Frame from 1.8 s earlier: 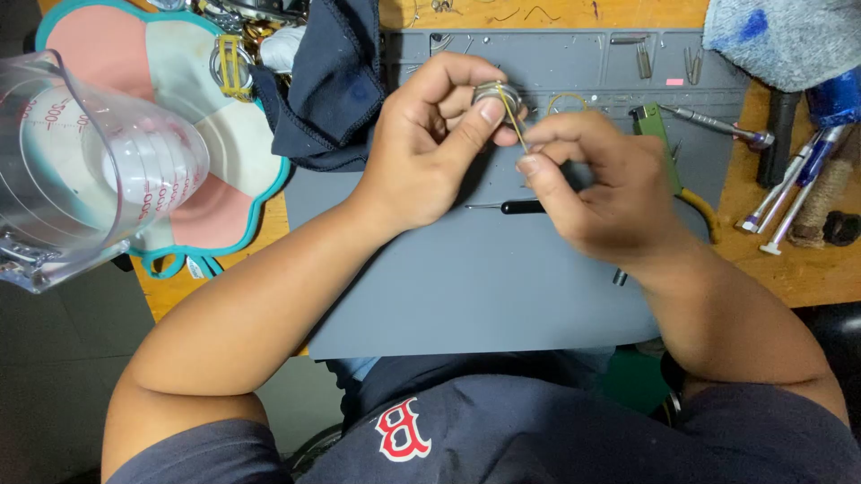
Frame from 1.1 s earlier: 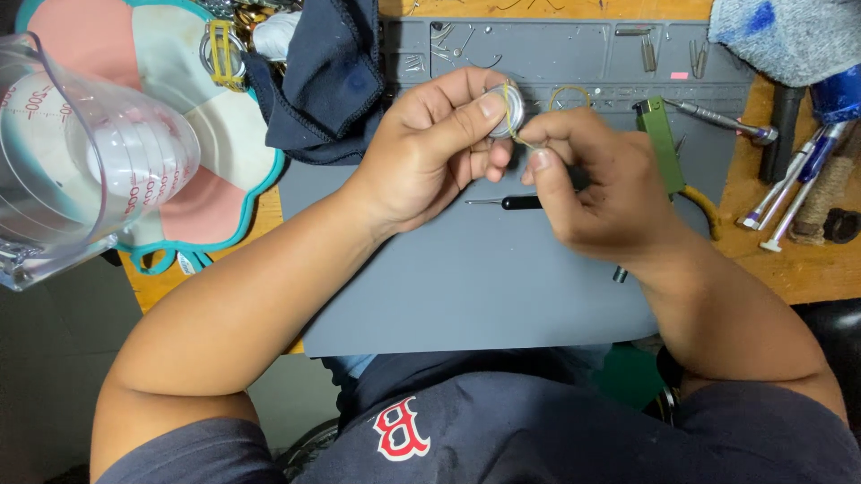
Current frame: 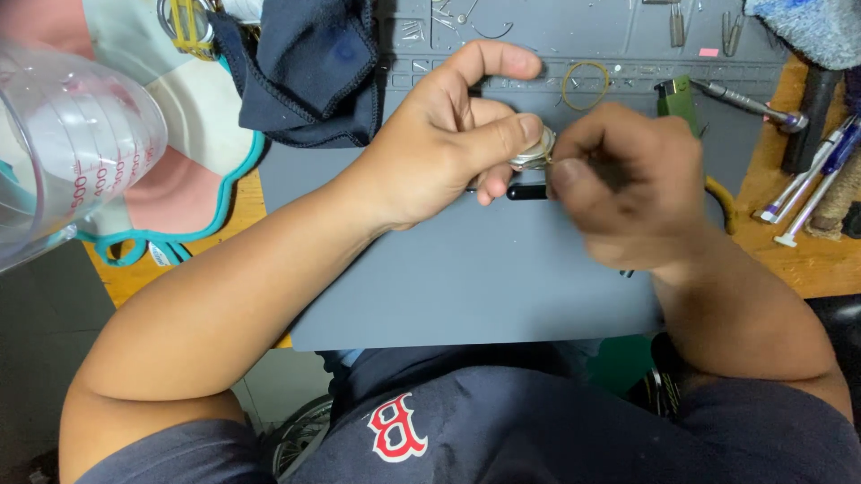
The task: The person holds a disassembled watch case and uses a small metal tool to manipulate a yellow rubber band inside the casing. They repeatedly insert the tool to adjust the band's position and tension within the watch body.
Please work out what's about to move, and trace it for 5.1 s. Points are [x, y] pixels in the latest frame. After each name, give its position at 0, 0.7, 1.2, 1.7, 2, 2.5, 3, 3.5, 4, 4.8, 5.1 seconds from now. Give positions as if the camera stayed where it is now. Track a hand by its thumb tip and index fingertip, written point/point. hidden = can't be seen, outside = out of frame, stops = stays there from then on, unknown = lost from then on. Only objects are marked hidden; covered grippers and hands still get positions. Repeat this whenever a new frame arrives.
silver watch case: [533, 145] [530, 157] [550, 135] [561, 137] [565, 143] [554, 125] [523, 97] [528, 87] [534, 99] [532, 104] [540, 108]
yellow rubber band: [549, 152] [579, 114] [596, 109] [625, 117] [627, 125] [569, 125] [536, 120] [539, 93] [547, 106] [535, 117] [549, 109]
left hand: [536, 126]/[532, 78] [534, 138]/[554, 74] [525, 100]/[545, 101] [538, 141]/[550, 122] [530, 144]/[553, 128] [552, 135]/[541, 133] [529, 107]/[536, 69] [523, 101]/[553, 49] [527, 105]/[555, 85] [524, 103]/[541, 84] [536, 121]/[555, 55]
right hand: [558, 160]/[565, 175] [591, 124]/[596, 135] [572, 143]/[609, 133] [580, 136]/[637, 144] [575, 139]/[643, 155] [543, 175]/[567, 162] [534, 166]/[552, 170] [562, 141]/[539, 144] [557, 137]/[550, 168] [546, 173]/[537, 185] [559, 151]/[558, 148]

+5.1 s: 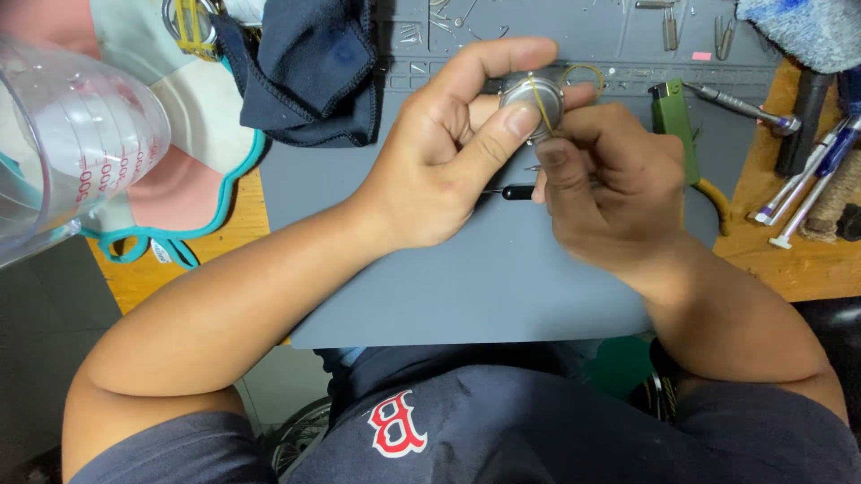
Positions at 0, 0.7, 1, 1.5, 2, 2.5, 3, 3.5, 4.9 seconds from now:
silver watch case: [533, 106] [505, 71] [503, 79] [470, 45] [480, 43] [485, 49] [484, 54] [508, 75] [538, 128]
yellow rubber band: [542, 108] [531, 115] [531, 116] [502, 118] [494, 127] [501, 116] [494, 126] [546, 107] [575, 138]
left hand: [529, 118]/[548, 55] [495, 70]/[512, 56] [497, 67]/[530, 42] [459, 35]/[486, 16] [459, 32]/[497, 21] [468, 38]/[503, 18] [467, 33]/[497, 49] [491, 57]/[534, 49] [539, 112]/[544, 120]
right hand: [552, 149]/[552, 147] [541, 161]/[558, 194] [536, 144]/[579, 187] [506, 178]/[539, 206] [493, 189]/[526, 212] [501, 176]/[543, 205] [485, 195]/[529, 218] [612, 92]/[644, 152] [652, 72]/[671, 133]

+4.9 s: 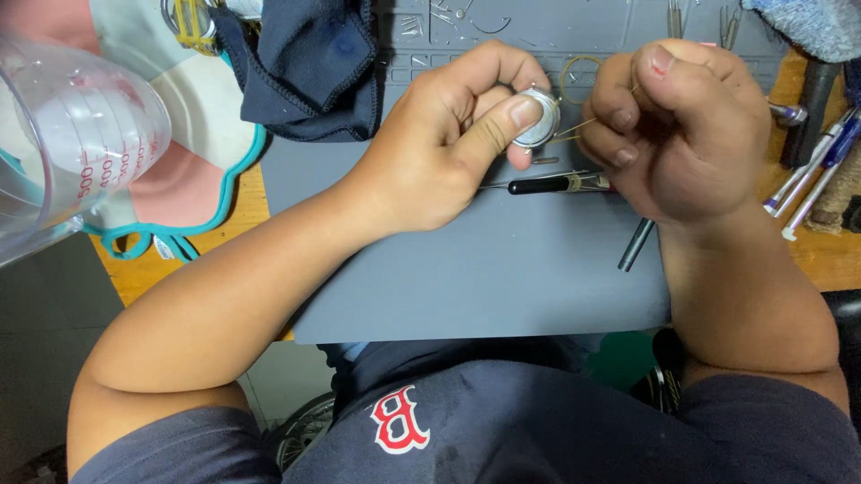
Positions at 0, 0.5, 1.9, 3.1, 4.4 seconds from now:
silver watch case: [534, 118] [535, 137] [520, 106] [561, 107] [520, 106]
yellow rubber band: [572, 129] [573, 120] [547, 117] [589, 107] [542, 113]
left hand: [535, 102]/[540, 110] [534, 131]/[537, 127] [524, 95]/[515, 110] [528, 144]/[492, 161] [526, 100]/[483, 144]
right hand: [649, 61]/[669, 122] [642, 48]/[662, 118] [533, 142]/[572, 175] [570, 130]/[610, 176] [539, 138]/[582, 163]

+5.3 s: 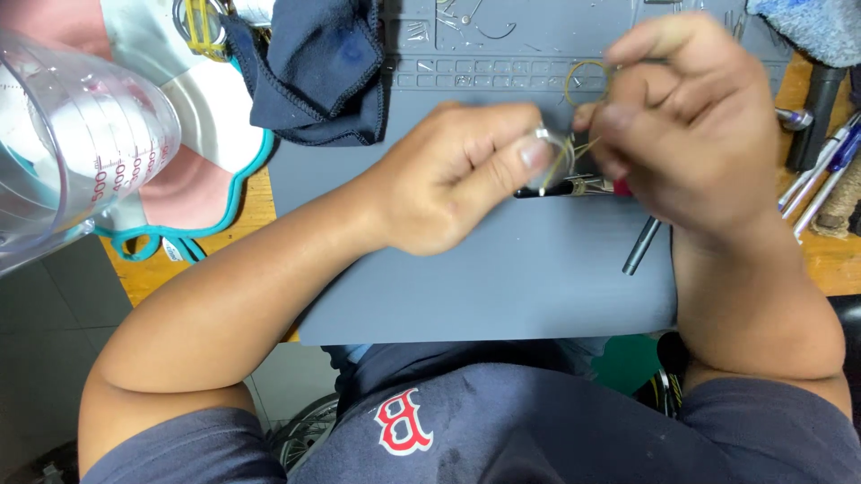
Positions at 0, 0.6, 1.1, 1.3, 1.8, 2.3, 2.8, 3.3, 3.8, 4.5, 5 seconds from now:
silver watch case: [549, 159] [523, 101] [511, 101] [511, 101] [554, 180] [528, 112] [494, 66] [492, 67] [545, 149] [523, 101] [502, 77]
yellow rubber band: [564, 156] [537, 107] [518, 113] [520, 102] [566, 181] [553, 116] [504, 82] [501, 79] [556, 153] [552, 106] [508, 87]
left hand: [544, 150]/[516, 185] [520, 94]/[486, 140] [498, 84]/[458, 144] [497, 84]/[475, 142] [550, 168]/[485, 190] [524, 118]/[487, 143] [481, 53]/[452, 113] [479, 54]/[465, 113] [527, 135]/[500, 180] [528, 105]/[483, 141] [494, 62]/[469, 122]
right hand: [595, 108]/[617, 59] [566, 176]/[555, 171] [532, 188]/[525, 188] [547, 159]/[549, 159] [700, 130]/[669, 82] [591, 188]/[623, 147] [518, 184]/[539, 154] [527, 180]/[536, 162] [615, 137]/[629, 103] [581, 198]/[618, 151] [522, 187]/[528, 164]

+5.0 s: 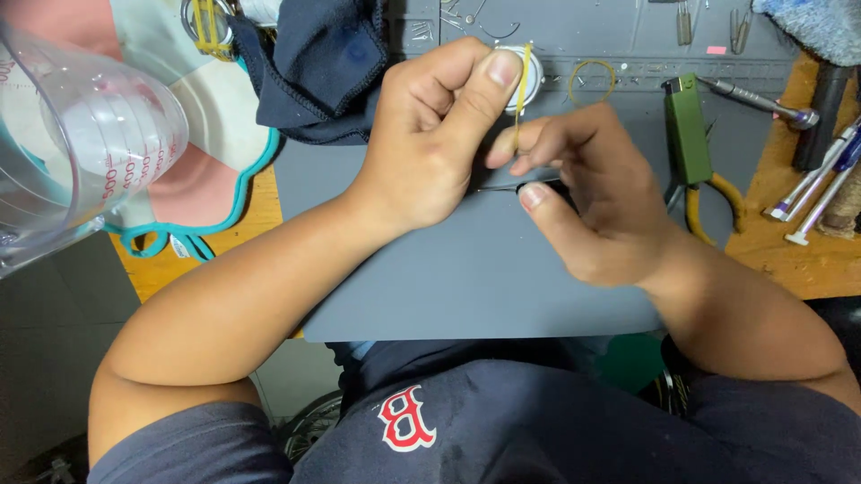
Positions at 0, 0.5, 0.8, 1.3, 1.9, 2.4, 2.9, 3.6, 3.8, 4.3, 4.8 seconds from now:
silver watch case: [515, 77] [526, 95] [521, 89] [548, 137] [548, 118] [536, 135] [533, 98] [511, 64] [505, 48] [507, 53] [501, 45]
yellow rubber band: [521, 86] [533, 101] [527, 95] [553, 141] [552, 122] [559, 130] [557, 107] [518, 76] [509, 65] [511, 64] [508, 53]
left hand: [507, 61]/[480, 121] [515, 76]/[499, 133] [508, 74]/[486, 126] [538, 130]/[544, 169] [532, 105]/[503, 151] [543, 141]/[495, 152] [535, 103]/[509, 144] [502, 48]/[501, 102] [494, 34]/[500, 88] [493, 43]/[506, 79] [484, 30]/[525, 58]
right hand: [532, 186]/[538, 163] [556, 171]/[589, 143] [581, 197]/[616, 165] [646, 141]/[632, 100] [613, 126]/[638, 94] [615, 139]/[648, 85] [567, 168]/[595, 160] [519, 190]/[506, 194] [514, 186]/[484, 194] [511, 189]/[490, 192] [510, 172]/[500, 162]

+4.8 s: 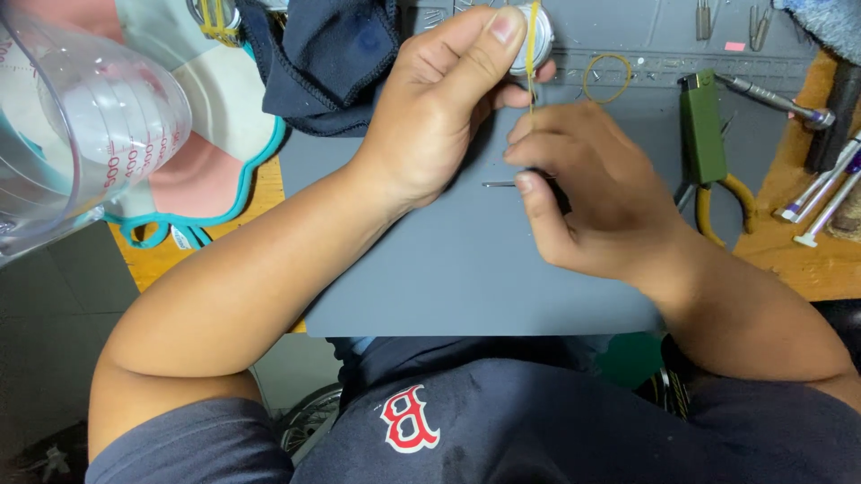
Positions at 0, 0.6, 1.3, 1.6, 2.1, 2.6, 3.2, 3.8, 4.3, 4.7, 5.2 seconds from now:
silver watch case: [526, 39] [564, 126] [560, 133] [559, 126] [547, 92] [554, 92] [555, 84] [558, 86] [565, 96] [581, 104] [566, 84]
yellow rubber band: [531, 47] [590, 129] [583, 132] [576, 124] [574, 94] [579, 95] [578, 83] [578, 90] [599, 88] [615, 92] [592, 80]
left hand: [510, 22]/[549, 53] [575, 126]/[549, 140] [568, 138]/[532, 142] [566, 127]/[522, 135] [554, 94]/[549, 128] [560, 97]/[548, 122] [566, 76]/[540, 148] [566, 77]/[535, 151] [573, 100]/[564, 110] [590, 114]/[554, 124] [567, 98]/[545, 105]
right hand: [527, 170]/[518, 159] [651, 109]/[672, 66] [625, 138]/[688, 118] [614, 140]/[669, 154] [588, 157]/[625, 163] [601, 146]/[636, 130] [597, 131]/[631, 110] [596, 146]/[629, 122] [656, 156]/[687, 118] [689, 141]/[709, 111] [633, 134]/[645, 111]

